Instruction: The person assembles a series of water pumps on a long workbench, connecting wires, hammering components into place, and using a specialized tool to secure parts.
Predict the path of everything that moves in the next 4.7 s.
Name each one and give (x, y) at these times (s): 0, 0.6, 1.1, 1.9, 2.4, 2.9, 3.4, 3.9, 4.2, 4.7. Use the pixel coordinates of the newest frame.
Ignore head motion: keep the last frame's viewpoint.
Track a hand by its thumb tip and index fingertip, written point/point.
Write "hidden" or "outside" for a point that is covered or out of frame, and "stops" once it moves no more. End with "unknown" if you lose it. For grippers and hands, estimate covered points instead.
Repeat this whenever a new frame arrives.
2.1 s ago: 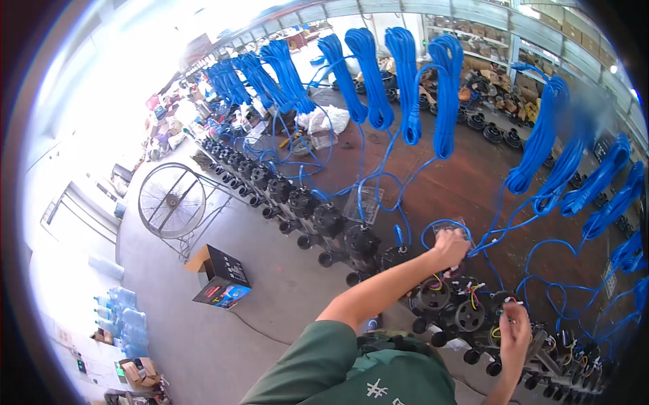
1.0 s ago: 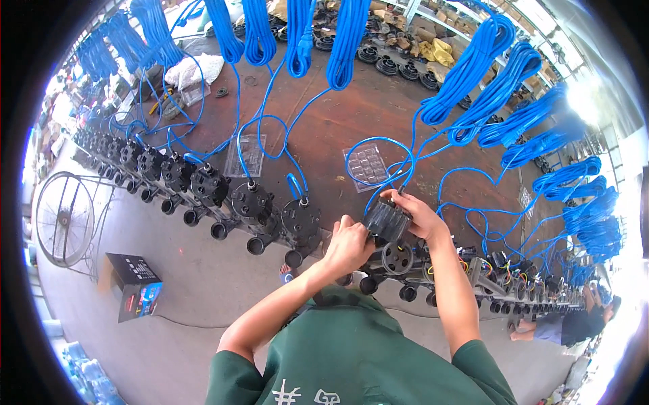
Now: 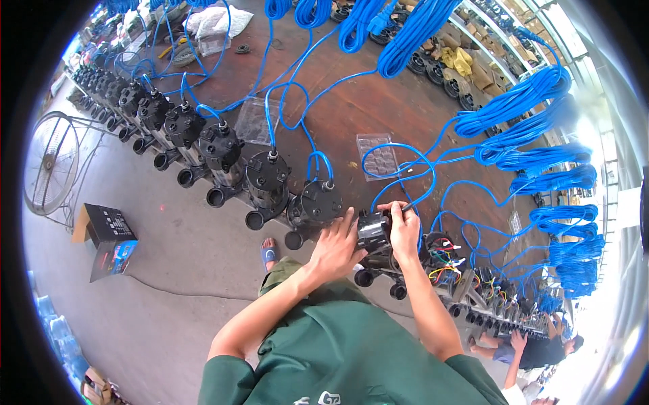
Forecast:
black pump cap with blue cable: (374, 232) (364, 231) (366, 231) (361, 224) (359, 228) (371, 237) (365, 238) (360, 236) (357, 235) (344, 246)
left hand: (361, 252)/(356, 214) (355, 251)/(339, 205) (341, 234)/(346, 210) (342, 238)/(347, 212) (347, 231)/(349, 210) (358, 262)/(362, 219) (362, 263)/(352, 216) (355, 256)/(352, 220) (352, 256)/(356, 220) (335, 272)/(321, 252)
right hand: (395, 202)/(385, 207) (390, 204)/(382, 212) (391, 207)/(382, 213) (389, 200)/(377, 207) (393, 202)/(381, 209) (394, 212)/(385, 214) (383, 213)/(379, 215) (365, 216)/(365, 213) (362, 217)/(360, 214) (362, 229)/(356, 218)

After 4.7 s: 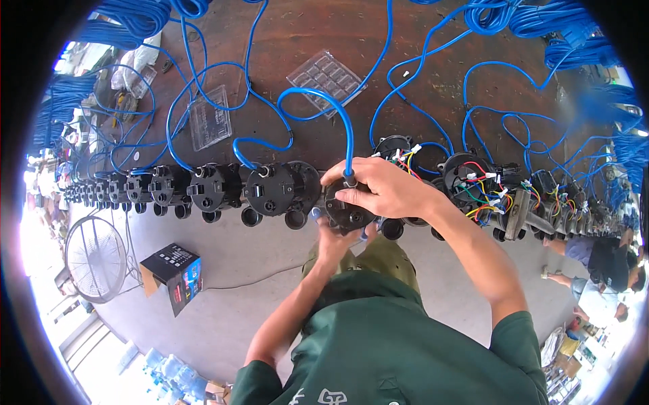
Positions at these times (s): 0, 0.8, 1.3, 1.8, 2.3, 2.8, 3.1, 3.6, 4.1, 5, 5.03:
steel hammer with dark handle: (521, 216) (521, 216) (521, 216) (516, 218) (391, 216) (374, 215) (432, 210) (401, 209) (420, 190) (460, 217) (444, 210)
left hand: (360, 230)/(341, 210) (359, 232)/(349, 212) (349, 208)/(336, 170) (344, 208)/(337, 168) (378, 219)/(347, 167) (386, 220)/(353, 166) (382, 219)/(346, 165) (381, 218)/(350, 167) stops
right hand: (341, 194)/(330, 183) (342, 193)/(336, 181) (464, 182)/(464, 154) (527, 232)/(533, 224) (380, 248)/(392, 234) (364, 234)/(372, 222) (409, 235)/(419, 220) (369, 226)/(391, 221) (416, 211)/(428, 199) (421, 227)/(432, 207) (419, 223)/(431, 208)

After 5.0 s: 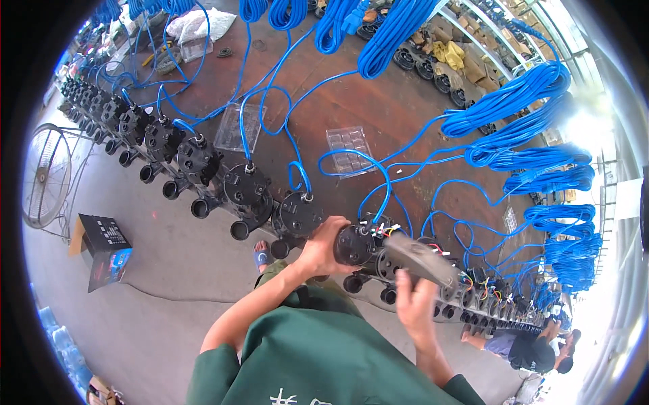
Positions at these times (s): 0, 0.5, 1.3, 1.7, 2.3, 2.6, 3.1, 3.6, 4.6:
black pump cap with blue cable: (373, 225) (373, 225) (373, 225) (373, 225) (373, 225) (373, 225) (373, 225) (377, 225) (406, 218)
steel hammer with dark handle: (420, 263) (412, 257) (406, 295) (369, 321) (363, 314) (380, 333) (450, 295) (449, 289) (464, 294)
left hand: (354, 268)/(348, 223) (350, 269)/(346, 223) (327, 279)/(321, 261) (323, 283)/(324, 263) (322, 280)/(323, 259) (322, 279)/(319, 261) (332, 275)/(318, 257) (422, 230)/(413, 227) (413, 238)/(426, 209)
right hand: (400, 270)/(408, 262) (389, 271)/(396, 256) (385, 307)/(388, 312) (365, 324)/(371, 318) (360, 319)/(366, 317) (381, 338)/(388, 335) (451, 305)/(461, 299) (452, 297)/(460, 286) (440, 233)/(415, 239)

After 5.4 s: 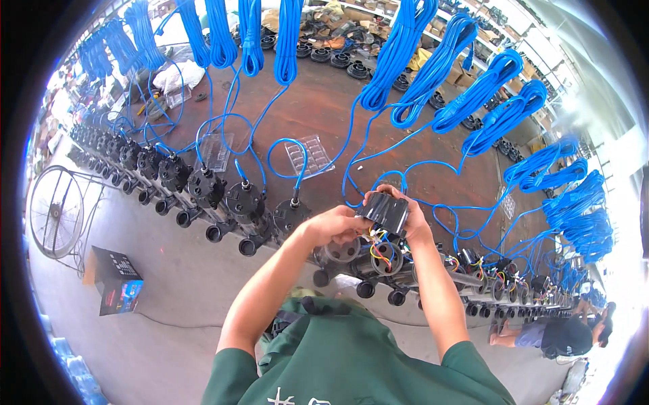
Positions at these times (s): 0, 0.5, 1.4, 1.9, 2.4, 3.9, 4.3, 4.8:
black pump cap with blue cable: (385, 213) (386, 213) (370, 234) (365, 234) (365, 235) (350, 246) (337, 250) (326, 261)
left hand: (369, 224)/(358, 232) (355, 216)/(360, 229) (347, 244)/(339, 218) (343, 249)/(336, 221) (349, 259)/(339, 223) (344, 268)/(327, 234) (327, 278)/(308, 249) (332, 288)/(322, 289)
right hand: (396, 187)/(377, 186) (396, 194)/(376, 182) (391, 186)/(379, 201) (385, 186)/(374, 200) (387, 192)/(374, 204) (339, 206)/(345, 206) (335, 215)/(339, 212) (336, 227)/(334, 219)

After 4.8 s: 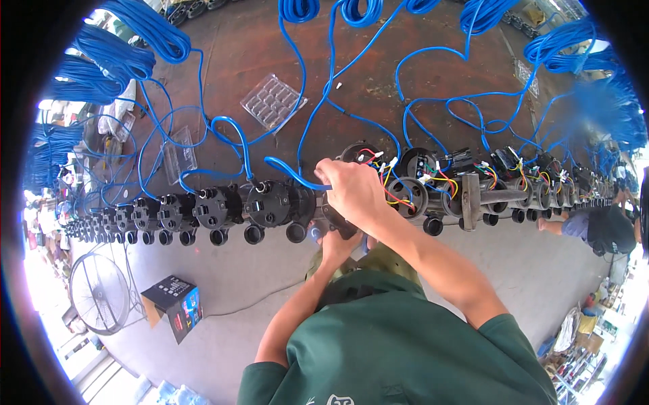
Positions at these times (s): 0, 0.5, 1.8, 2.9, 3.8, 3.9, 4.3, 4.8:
steel hammer with dark handle: (476, 200) (476, 200) (473, 205) (397, 218) (401, 206) (397, 196) (347, 197) (385, 196)
left hand: (360, 234)/(351, 235) (351, 237)/(343, 231) (355, 227)/(336, 183) (355, 230)/(340, 182) (371, 227)/(346, 178) (367, 225)/(343, 178) (366, 227)/(342, 178) (366, 220)/(341, 175)
right hand: (331, 183)/(324, 175) (340, 182)/(333, 168) (499, 207)/(503, 197) (402, 245)/(413, 242) (404, 238)/(418, 237) (403, 237)/(418, 238) (360, 229)/(377, 224) (395, 228)/(409, 228)

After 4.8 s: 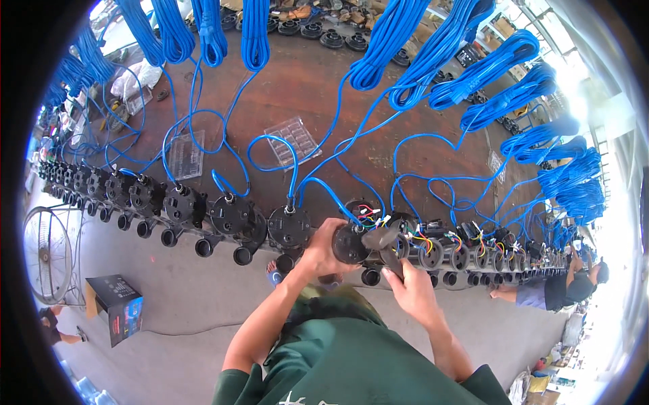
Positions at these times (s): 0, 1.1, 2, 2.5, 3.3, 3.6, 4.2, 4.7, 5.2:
black pump cap with blue cable: (361, 214) (361, 214) (361, 214) (361, 214) (361, 214) (361, 214) (339, 202) (434, 231) (426, 220)
steel hammer with dark handle: (382, 241) (386, 299) (403, 275) (384, 284) (428, 297) (461, 271) (473, 264) (490, 264) (490, 264)
left hand: (356, 261)/(345, 219) (334, 281)/(329, 270) (329, 281)/(324, 264) (339, 280)/(331, 263) (331, 301)/(324, 299) (397, 239)/(393, 233) (338, 194)/(339, 190) (423, 241)/(438, 234) (423, 241)/(415, 226)
right hand: (387, 267)/(395, 269) (378, 313)/(386, 320) (391, 296)/(393, 307) (373, 306)/(380, 316) (421, 311)/(428, 313) (469, 282)/(476, 277) (475, 263)/(483, 250) (424, 193)/(410, 211) (436, 192)/(412, 197)

